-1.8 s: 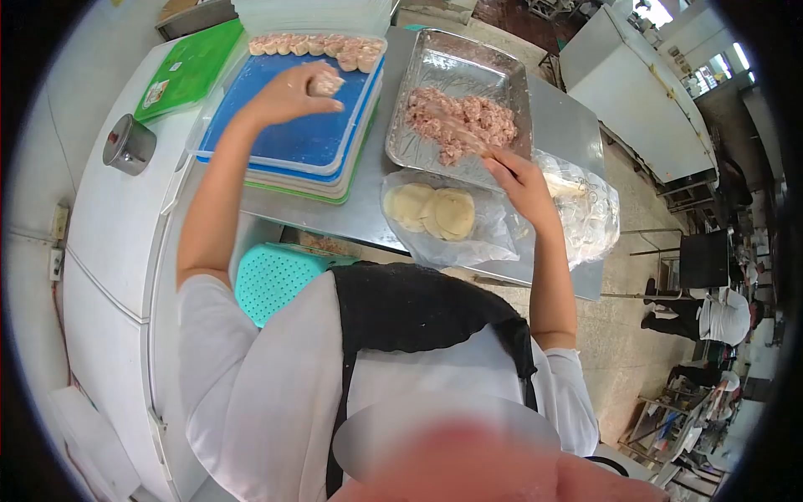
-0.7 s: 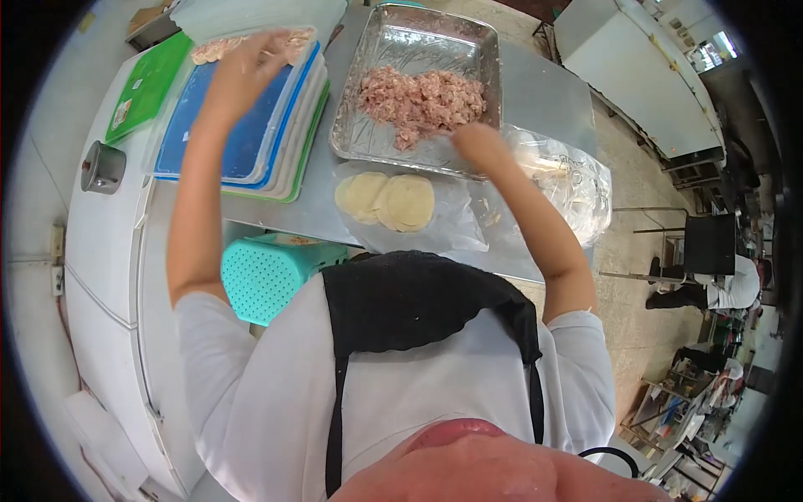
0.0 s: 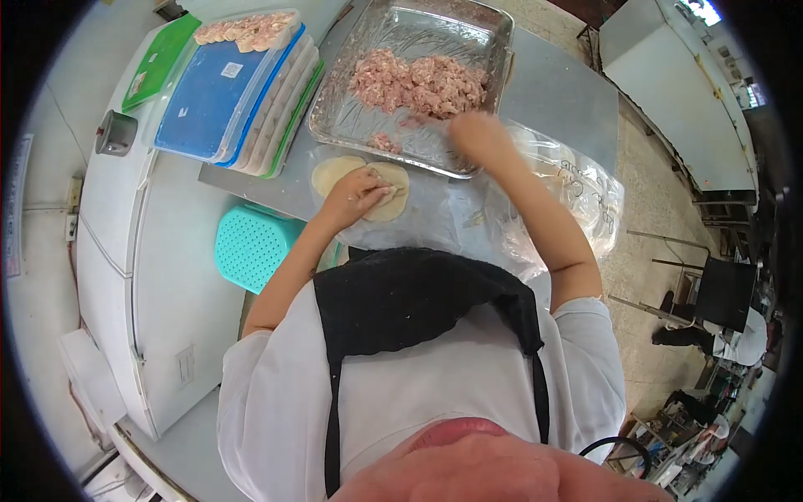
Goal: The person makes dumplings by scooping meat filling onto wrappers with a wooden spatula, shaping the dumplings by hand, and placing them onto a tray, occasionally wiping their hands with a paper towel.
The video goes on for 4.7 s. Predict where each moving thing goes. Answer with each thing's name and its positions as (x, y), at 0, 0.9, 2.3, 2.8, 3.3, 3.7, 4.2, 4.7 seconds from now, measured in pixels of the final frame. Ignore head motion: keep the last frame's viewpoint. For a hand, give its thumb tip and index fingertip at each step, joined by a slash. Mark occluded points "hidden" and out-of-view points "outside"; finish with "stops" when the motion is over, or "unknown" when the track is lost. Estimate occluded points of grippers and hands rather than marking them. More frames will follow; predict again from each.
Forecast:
wooden spatula: (433, 122) (370, 143) (383, 116) (376, 104) (360, 107) (384, 127) (402, 112) (397, 139)
dumpling wrapper with meat filling: (385, 191) (350, 164) (381, 163) (355, 144) (355, 146) (338, 142) (326, 164) (324, 133)
left hand: (383, 190)/(387, 183) (333, 164)/(338, 160) (370, 152)/(373, 147) (337, 128)/(344, 127) (342, 137)/(347, 135) (290, 110)/(302, 105) (308, 133)/(320, 125) (306, 110)/(323, 97)
right hand: (457, 136)/(460, 135) (384, 141)/(394, 147) (377, 141)/(383, 149) (371, 136)/(379, 137) (351, 138)/(361, 141) (386, 166)/(391, 168) (415, 112)/(426, 113) (414, 135)/(423, 138)

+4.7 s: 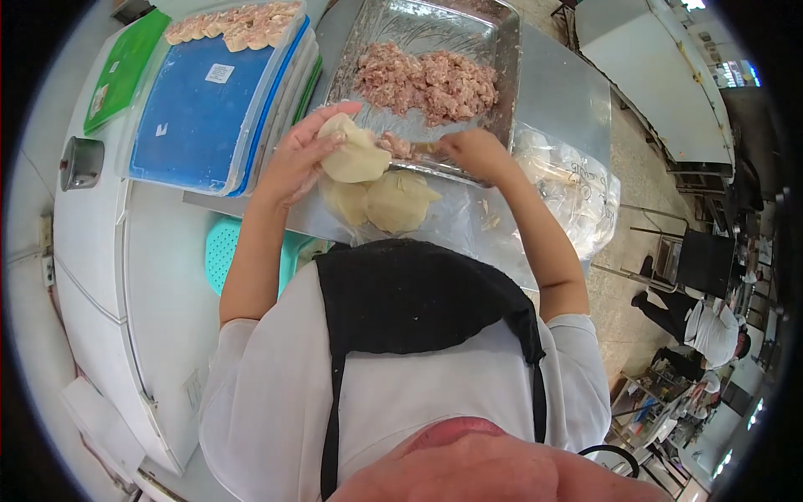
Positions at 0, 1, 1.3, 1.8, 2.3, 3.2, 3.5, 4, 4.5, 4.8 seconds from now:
wooden spatula: (419, 148) (436, 138) (472, 145) (507, 145) (485, 111) (503, 165) (366, 143) (423, 172) (457, 157) (504, 103)
dumpling wrapper with meat filling: (353, 151) (381, 111) (413, 104) (434, 123) (413, 104) (384, 119) (229, 109) (201, 46) (220, 42) (220, 42)
left hand: (342, 129)/(359, 113) (336, 78)/(385, 77) (385, 67)/(419, 68) (466, 147)/(476, 102) (445, 125)/(434, 101) (416, 150)/(414, 109) (251, 148)/(249, 94) (204, 50)/(195, 6) (225, 49)/(229, 5) (397, 189)/(407, 173)
right hand: (439, 144)/(444, 145) (471, 155)/(468, 137) (505, 180)/(503, 155) (542, 170)/(524, 152) (512, 136)/(507, 125) (542, 207)/(532, 173) (418, 189)/(419, 150) (439, 223)/(445, 200) (486, 186)/(491, 187) (525, 113)/(528, 117)

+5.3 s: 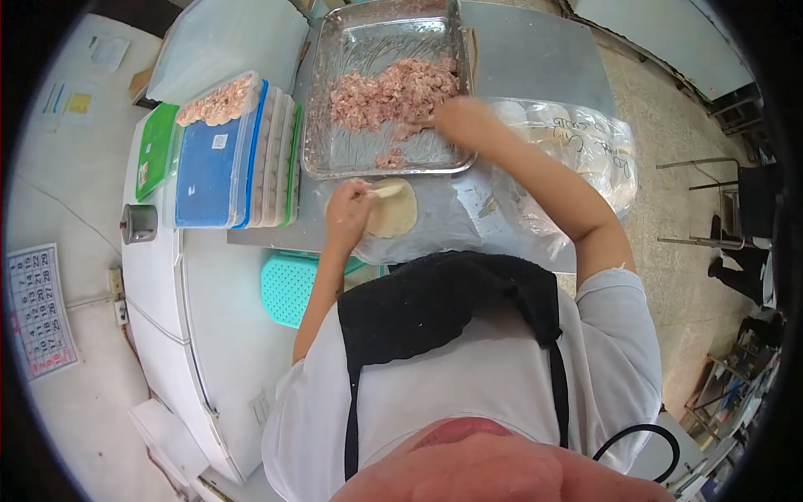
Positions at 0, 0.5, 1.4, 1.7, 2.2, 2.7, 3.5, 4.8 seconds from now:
wooden spatula: (420, 124) (406, 155) (368, 123) (349, 117) (405, 114) (398, 94) (425, 88) (339, 157)
dumpling wrapper with meat filling: (386, 192) (325, 152) (334, 114) (330, 119) (348, 117) (347, 112) (353, 122) (191, 147)
left hand: (369, 192)/(365, 186) (299, 141)/(306, 131) (288, 104)/(325, 86) (277, 99)/(323, 85) (376, 115)/(366, 83) (376, 116)/(366, 109) (373, 127)/(351, 86) (196, 157)/(189, 137)
right hand: (446, 123)/(450, 122) (432, 144)/(439, 144) (398, 132)/(400, 121) (397, 132)/(396, 116) (442, 130)/(440, 129) (437, 110)/(428, 93) (464, 100)/(460, 86) (351, 178)/(361, 160)

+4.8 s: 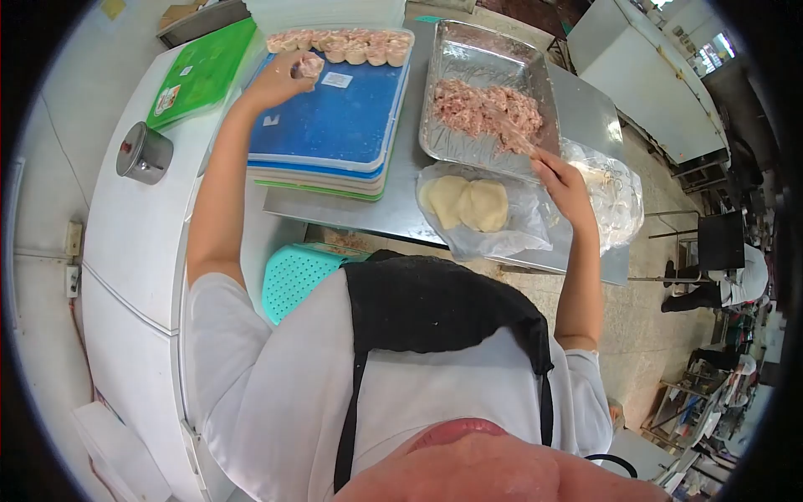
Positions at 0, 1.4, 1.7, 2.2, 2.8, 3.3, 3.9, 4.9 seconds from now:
wooden spatula: (519, 142) (533, 168) (520, 165) (535, 156) (512, 143) (511, 167) (537, 134) (530, 125)
dumpling wrapper with meat filling: (484, 206) (488, 203) (479, 196) (459, 170) (457, 132) (440, 95) (501, 112) (474, 107)
left hand: (314, 79)/(309, 55) (505, 206)/(509, 189) (492, 194)/(489, 190) (471, 156)/(463, 153) (485, 126)/(489, 119) (470, 100)/(467, 93) (530, 113)/(533, 102) (455, 70)/(483, 80)
right hand: (536, 161)/(534, 152) (559, 165)/(559, 167) (543, 164)/(543, 164) (556, 157)/(561, 160) (531, 150)/(529, 165) (527, 163)/(531, 169) (553, 137)/(545, 151) (560, 142)/(556, 127)

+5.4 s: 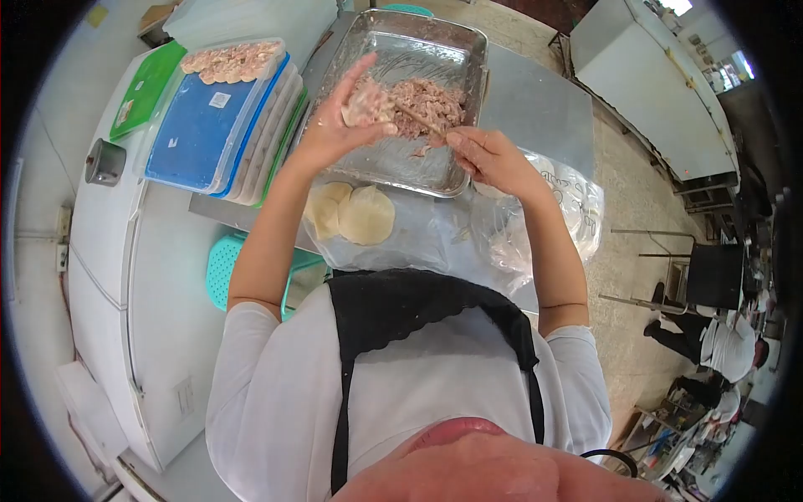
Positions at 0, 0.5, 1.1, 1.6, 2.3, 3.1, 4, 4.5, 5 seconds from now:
wooden spatula: (420, 122) (417, 122) (430, 117) (346, 117) (334, 165) (360, 151) (451, 129) (437, 133) (414, 172)
dumpling wrapper with meat filling: (368, 108) (370, 124) (357, 119) (281, 119) (183, 82) (193, 80) stops
dumpling wrapper with meat filling: (368, 215) (368, 215) (368, 215) (368, 215) (368, 215) (368, 215) (370, 215) (356, 191) (347, 202)
left hand: (386, 116)/(375, 66) (393, 133)/(386, 114) (385, 130)/(380, 103) (304, 130)/(297, 99) (187, 88)/(183, 61) (195, 85)/(196, 50) (367, 218)/(370, 206) (361, 190)/(353, 185) (350, 190)/(347, 185)
right hand: (451, 136)/(439, 149) (452, 130)/(443, 119) (466, 138)/(454, 123) (384, 137)/(385, 106) (330, 189)/(342, 178) (377, 172)/(388, 183) (465, 138)/(468, 140) (459, 138)/(463, 141) (438, 172)/(444, 174)

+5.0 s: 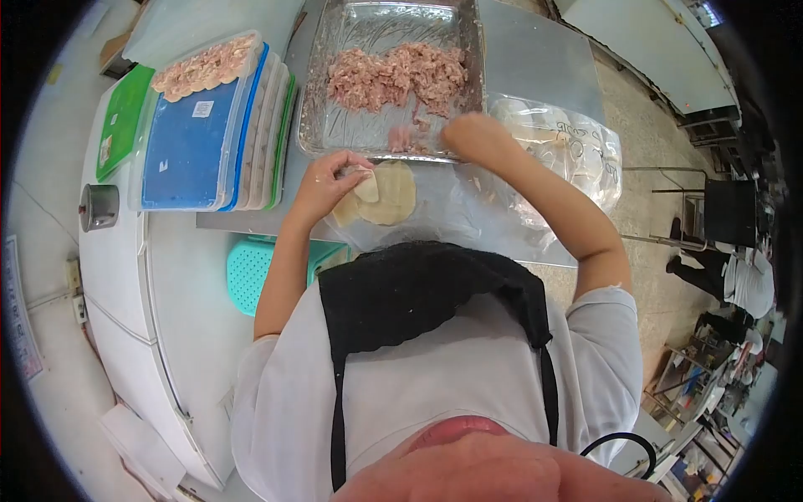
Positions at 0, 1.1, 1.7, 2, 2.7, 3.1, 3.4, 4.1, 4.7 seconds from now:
wooden spatula: (429, 142) (424, 148) (394, 104) (393, 108) (423, 105) (427, 79) (462, 73) (302, 120) (381, 123)
dumpling wrapper with meat filling: (364, 184) (331, 146) (352, 92) (348, 95) (382, 103) (362, 83) (371, 90) (267, 116) (159, 100)
left hand: (367, 173)/(363, 168) (315, 137)/(315, 122) (299, 75)/(342, 59) (290, 72)/(344, 61) (419, 116)/(421, 91) (398, 81)/(384, 67) (405, 95)/(392, 63) (278, 144)/(273, 104) (157, 114)/(148, 98)
right hand: (454, 138)/(460, 139) (439, 143)/(455, 143) (415, 120)/(418, 107) (434, 120)/(433, 105) (474, 121)/(457, 109) (464, 91)/(454, 79) (499, 88)/(490, 75) (351, 137)/(346, 109) (388, 154)/(395, 141)

